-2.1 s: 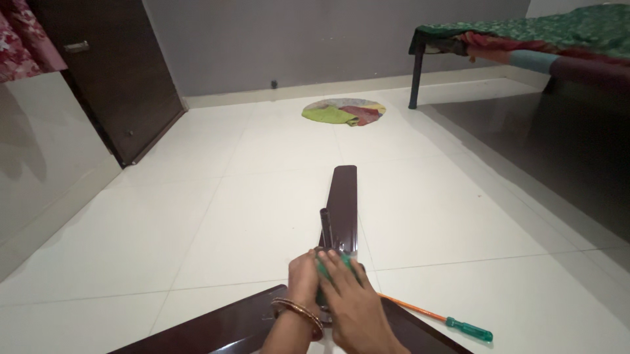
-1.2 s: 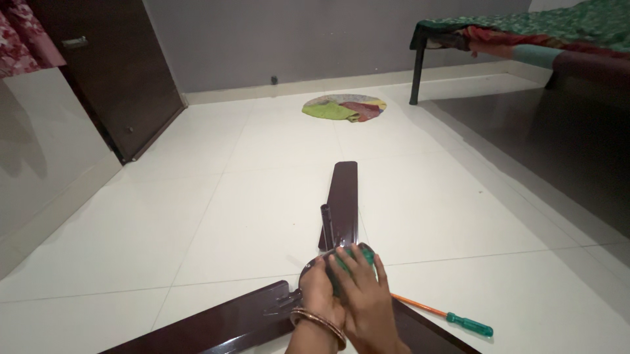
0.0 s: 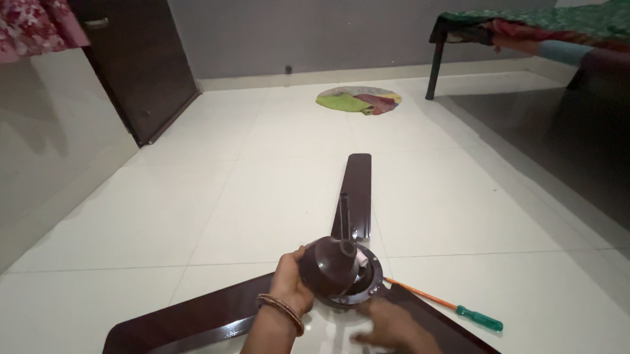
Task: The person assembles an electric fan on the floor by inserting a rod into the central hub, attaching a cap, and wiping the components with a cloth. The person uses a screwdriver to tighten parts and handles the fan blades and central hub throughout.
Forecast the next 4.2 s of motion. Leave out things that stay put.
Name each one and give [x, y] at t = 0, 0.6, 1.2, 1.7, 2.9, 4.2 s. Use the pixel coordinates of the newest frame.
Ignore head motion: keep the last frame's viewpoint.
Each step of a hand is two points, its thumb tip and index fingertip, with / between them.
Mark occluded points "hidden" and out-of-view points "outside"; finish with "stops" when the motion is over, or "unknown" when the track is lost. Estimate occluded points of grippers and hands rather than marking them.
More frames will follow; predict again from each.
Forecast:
dark brown cup-shaped fan cap: [329, 266] [361, 249] [351, 196] [350, 208] [362, 158] [349, 171]
left hand: [302, 248]/[321, 245] [332, 235]/[354, 235] [336, 221]/[343, 211] [335, 226]/[340, 227] [342, 176]/[352, 163] [357, 218]/[353, 211]
right hand: [363, 335]/[361, 311] [358, 244]/[359, 217] [353, 187]/[355, 167] [348, 204]/[348, 184] [369, 187]/[368, 176] [354, 196]/[343, 183]

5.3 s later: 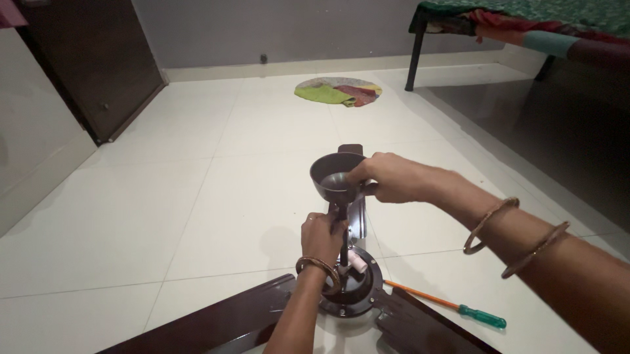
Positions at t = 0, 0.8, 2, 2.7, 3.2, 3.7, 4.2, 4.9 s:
dark brown cup-shaped fan cap: [339, 178] [337, 180] [336, 188] [349, 179] [347, 183] [350, 185] [346, 189] [351, 186]
left hand: [345, 223]/[341, 218] [343, 221]/[341, 217] [339, 223]/[335, 223] [345, 193]/[325, 141] [362, 209]/[338, 170] [340, 216]/[358, 155] [390, 191]/[331, 184] [372, 204]/[337, 175]
right hand: [374, 190]/[346, 190] [367, 194]/[339, 184] [369, 195]/[360, 192] [341, 228]/[344, 218] [337, 233]/[348, 214] [339, 232]/[348, 215] [337, 233]/[340, 226] [339, 237]/[349, 223]

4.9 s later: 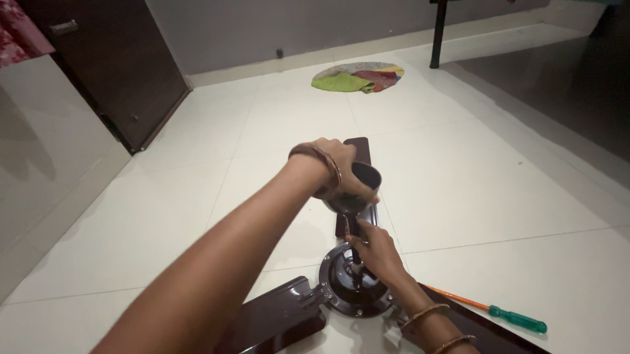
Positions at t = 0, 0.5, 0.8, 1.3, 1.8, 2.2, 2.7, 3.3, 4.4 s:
left hand: [372, 207]/[338, 177] [343, 224]/[365, 155] [374, 209]/[339, 183] [340, 222]/[362, 153] [376, 211]/[341, 170] [347, 218]/[361, 158] [376, 205]/[337, 172] [346, 219]/[367, 169] [346, 224]/[371, 169]

